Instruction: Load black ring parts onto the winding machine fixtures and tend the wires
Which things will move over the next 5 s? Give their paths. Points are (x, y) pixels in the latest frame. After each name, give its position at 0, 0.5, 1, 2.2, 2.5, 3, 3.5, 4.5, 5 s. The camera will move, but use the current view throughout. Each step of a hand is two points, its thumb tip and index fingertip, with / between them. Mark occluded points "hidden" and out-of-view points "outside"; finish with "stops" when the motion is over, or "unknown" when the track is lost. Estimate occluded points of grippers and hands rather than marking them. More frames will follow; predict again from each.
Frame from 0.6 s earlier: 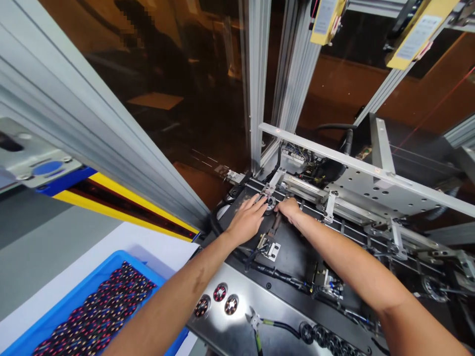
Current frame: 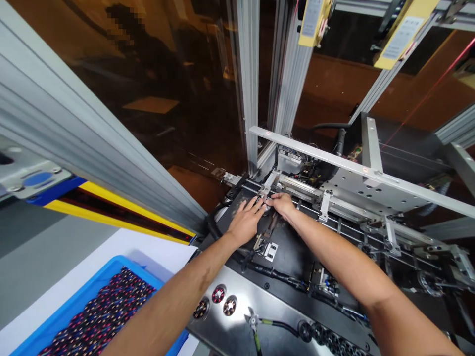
left hand: (256, 218)/(265, 206) (254, 220)/(266, 207) (301, 249)/(302, 236) (301, 254)/(315, 232) (349, 272)/(346, 252) (368, 284)/(368, 265) (367, 281)/(372, 261) (429, 304)/(444, 293) (413, 307)/(439, 295)
right hand: (266, 199)/(270, 197) (339, 245)/(337, 239) (320, 239)/(319, 242) (362, 256)/(362, 254) (403, 271)/(400, 270) (379, 263)/(380, 265) (372, 244)/(373, 244) (467, 305)/(469, 307) (445, 299)/(448, 301)

